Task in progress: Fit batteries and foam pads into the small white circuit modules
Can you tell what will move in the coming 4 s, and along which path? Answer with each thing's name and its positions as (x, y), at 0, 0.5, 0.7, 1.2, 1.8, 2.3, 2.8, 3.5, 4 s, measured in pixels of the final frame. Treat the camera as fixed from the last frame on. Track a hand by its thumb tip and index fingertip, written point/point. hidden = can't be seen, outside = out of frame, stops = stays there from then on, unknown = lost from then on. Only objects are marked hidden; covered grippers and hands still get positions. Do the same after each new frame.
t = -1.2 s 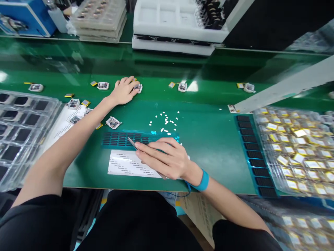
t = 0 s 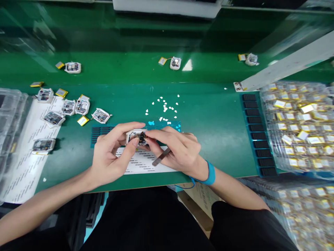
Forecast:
metal tweezers: (162, 155) (159, 153) (161, 148) (162, 147) (157, 149) (157, 161) (164, 148) (172, 131) (172, 128)
white circuit module with battery: (137, 138) (132, 140) (136, 145) (135, 142) (135, 139) (137, 143) (139, 147) hidden hidden
left hand: (139, 141)/(145, 126) (138, 138)/(141, 131) (143, 140)/(143, 139) (142, 137)/(142, 135) (140, 134)/(138, 129) (140, 140)/(137, 139) (141, 148)/(138, 145) (150, 161)/(152, 158) (150, 161)/(152, 158)
right hand: (148, 138)/(147, 135) (148, 138)/(143, 138) (148, 136)/(146, 136) (162, 129)/(147, 125) (154, 134)/(146, 131) (152, 144)/(143, 134) (140, 145)/(144, 144) (159, 126)/(162, 144) (160, 123)/(161, 141)

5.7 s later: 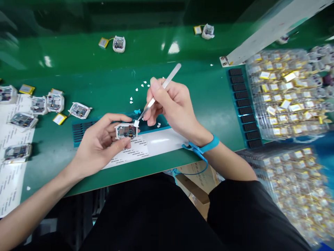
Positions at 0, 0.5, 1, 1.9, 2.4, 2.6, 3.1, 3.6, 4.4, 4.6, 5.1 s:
metal tweezers: (159, 91) (148, 104) (148, 105) (152, 107) (150, 111) (146, 113) (154, 116) (157, 124) (162, 145) (155, 153) (143, 163)
white circuit module with battery: (126, 131) (132, 137) (132, 138) (130, 137) (104, 114) (115, 123) hidden hidden (109, 120) (104, 117) (103, 121)
left hand: (130, 138)/(132, 120) (134, 144)/(139, 122) (136, 144)/(139, 121) (131, 138)/(137, 122) (106, 113)/(105, 104) (116, 125)/(121, 119) (124, 136)/(129, 136) (121, 139)/(128, 137) (115, 123)/(114, 126) (109, 119)/(99, 121) (107, 121)/(93, 126)
right hand: (146, 79)/(149, 101) (132, 100)/(137, 120) (131, 100)/(138, 121) (135, 106)/(136, 124) (132, 117)/(135, 124) (130, 121)/(134, 124) (136, 119)/(132, 119) (139, 115)/(132, 115) (141, 134)/(131, 128) (135, 141)/(128, 140) (124, 149)/(119, 146)

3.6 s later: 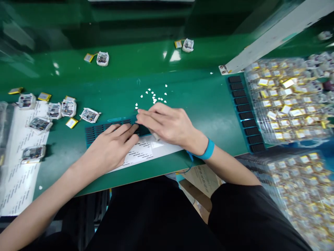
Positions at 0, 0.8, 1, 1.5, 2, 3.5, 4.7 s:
metal tweezers: (161, 128) (167, 147) (161, 154) (150, 164) (145, 166) (152, 145) (151, 153)
white circuit module with battery: hidden (117, 122) (112, 119) (111, 123) (112, 124) (81, 90) hidden
white circuit module with battery: (103, 59) (103, 59) (103, 59) (103, 59) (103, 59) (103, 59) (79, 69)
left hand: (128, 142)/(134, 140) (124, 127)/(123, 130) (118, 124)/(110, 125) (117, 126)/(104, 130) (119, 125)/(108, 132) (91, 93)/(80, 80) (81, 72)/(79, 68)
right hand: (145, 120)/(138, 120) (148, 137)/(139, 132) (143, 143)/(137, 143) (132, 151)/(128, 148) (133, 157)/(125, 149) (142, 137)/(133, 133) (139, 144)/(132, 143)

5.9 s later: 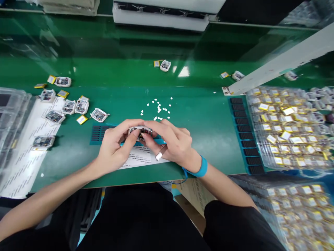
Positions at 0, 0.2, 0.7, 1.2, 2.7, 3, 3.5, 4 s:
metal tweezers: (162, 151) (162, 153) (160, 159) (158, 159) (153, 147) (150, 154) (163, 141) (164, 130)
left hand: (139, 130)/(147, 124) (138, 130)/(145, 123) (136, 134)/(145, 125) (134, 133)/(144, 124) (137, 129)/(140, 123) (138, 130)/(135, 129) (139, 135)/(135, 136) (142, 131)/(142, 131)
right hand: (144, 133)/(145, 127) (144, 133)/(145, 130) (145, 135)/(143, 132) (149, 133)/(141, 131) (151, 128)/(142, 126) (152, 132)/(141, 129) (145, 134)/(139, 130) (157, 119)/(150, 126)

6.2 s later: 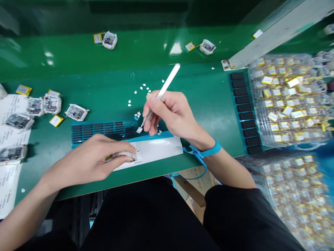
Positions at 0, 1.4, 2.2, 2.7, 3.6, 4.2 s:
metal tweezers: (160, 96) (148, 108) (146, 112) (141, 117) (155, 122) (167, 125)
white circuit module with battery: (123, 156) (134, 142) (114, 120) (120, 138) (122, 138) (99, 103)
left hand: (133, 151)/(138, 152) (140, 151)/(143, 140) (116, 117)/(120, 116) (121, 138)/(130, 140) (124, 137)/(133, 139) (100, 104)/(103, 105)
right hand: (144, 97)/(145, 117) (130, 119)/(135, 130) (131, 119)/(136, 128) (130, 127)/(136, 134) (140, 117)/(135, 121) (141, 118)/(133, 115)

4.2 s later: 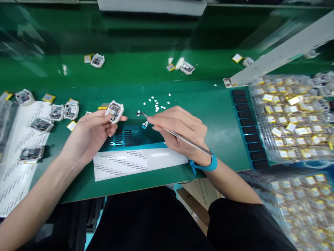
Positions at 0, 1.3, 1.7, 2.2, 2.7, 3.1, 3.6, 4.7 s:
metal tweezers: (176, 135) (150, 167) (159, 161) (166, 152) (169, 152) (170, 151) (169, 133) (172, 133)
white circuit module with battery: (115, 112) (123, 129) (123, 123) (124, 121) (125, 126) (126, 125) (127, 128) (128, 130)
left hand: (116, 113)/(119, 113) (129, 131)/(122, 135) (128, 125)/(124, 112) (130, 126)/(125, 113) (134, 130)/(126, 117) (127, 123)/(127, 115) (130, 127)/(128, 116) (130, 130)/(129, 118)
right hand: (152, 127)/(146, 124) (135, 150)/(131, 148) (137, 148)/(133, 139) (142, 142)/(138, 134) (144, 142)/(139, 136) (144, 143)/(137, 137) (145, 136)/(136, 135) (145, 136)/(137, 134)

